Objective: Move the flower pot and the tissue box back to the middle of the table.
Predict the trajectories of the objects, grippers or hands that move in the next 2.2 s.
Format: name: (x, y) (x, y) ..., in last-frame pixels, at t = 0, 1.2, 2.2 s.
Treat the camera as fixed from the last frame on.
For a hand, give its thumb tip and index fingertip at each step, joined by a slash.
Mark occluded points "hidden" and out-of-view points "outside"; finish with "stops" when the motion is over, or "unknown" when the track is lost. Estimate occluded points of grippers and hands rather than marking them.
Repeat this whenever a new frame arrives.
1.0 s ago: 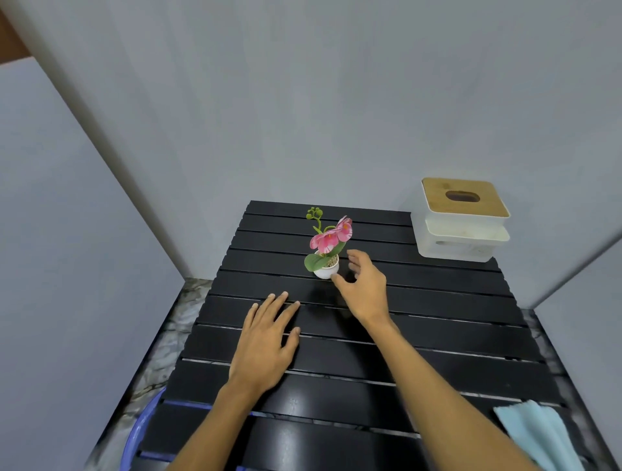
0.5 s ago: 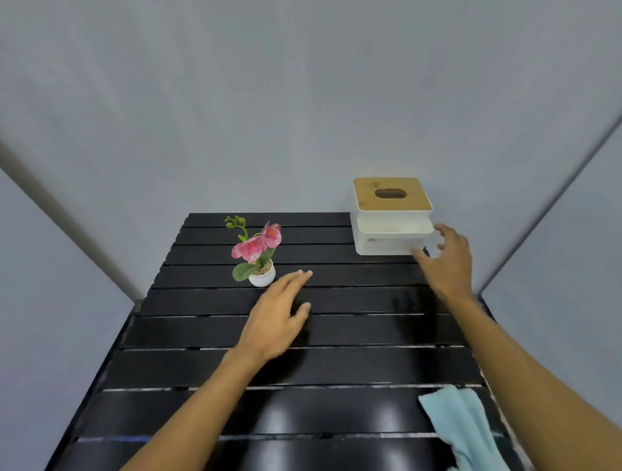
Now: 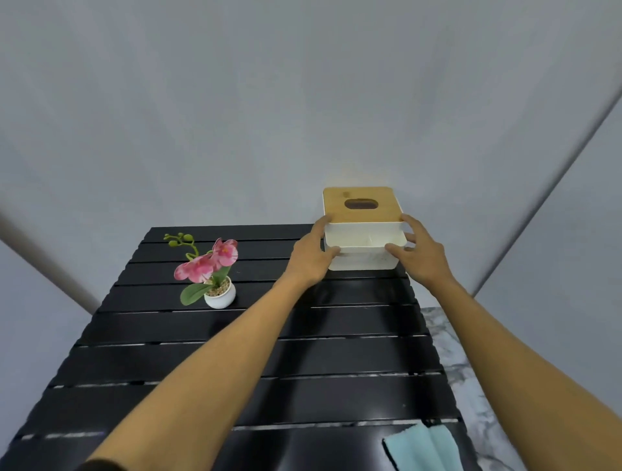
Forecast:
white tissue box with wooden lid: (363, 228) (284, 257) (270, 262)
left hand: (340, 248)/(331, 214) (251, 282)/(244, 248) (230, 311)/(220, 274)
right hand: (388, 243)/(404, 215) (318, 278)/(328, 244) (325, 261)/(351, 231)

